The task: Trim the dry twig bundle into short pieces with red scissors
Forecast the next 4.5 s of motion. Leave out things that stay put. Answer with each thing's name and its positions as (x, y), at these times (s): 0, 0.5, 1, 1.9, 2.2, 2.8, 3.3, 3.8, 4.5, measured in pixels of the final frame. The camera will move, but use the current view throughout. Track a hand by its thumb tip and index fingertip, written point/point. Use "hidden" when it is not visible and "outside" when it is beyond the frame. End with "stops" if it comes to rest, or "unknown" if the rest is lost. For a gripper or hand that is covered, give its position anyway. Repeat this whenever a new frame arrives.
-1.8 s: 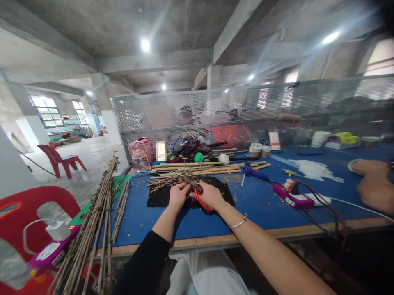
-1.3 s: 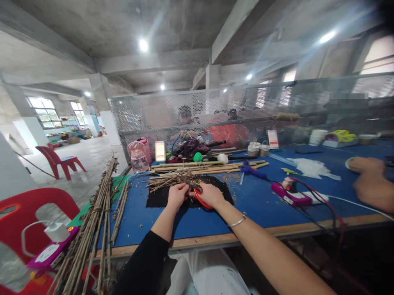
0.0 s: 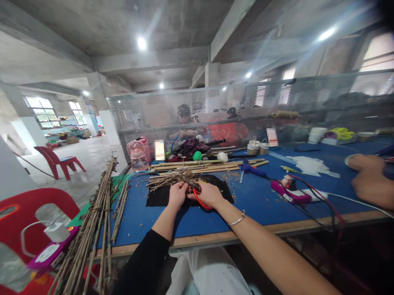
red-handled scissors: (195, 192) (196, 192) (195, 191) (203, 184) (207, 180) (206, 180) (198, 186) (196, 189) (197, 190)
left hand: (189, 183)/(192, 185) (191, 186)/(191, 187) (189, 185)/(190, 186) (184, 180)/(183, 184) (203, 191)/(191, 185) (201, 184)/(192, 183) (186, 176)/(186, 175) (191, 180)/(189, 181) (193, 181)/(191, 182)
right hand: (190, 196)/(198, 190) (191, 195)/(199, 190) (190, 194)/(199, 190) (198, 181)/(203, 183) (203, 177)/(207, 183) (202, 177)/(206, 183) (194, 187)/(199, 184) (191, 195)/(196, 183) (193, 194)/(197, 187)

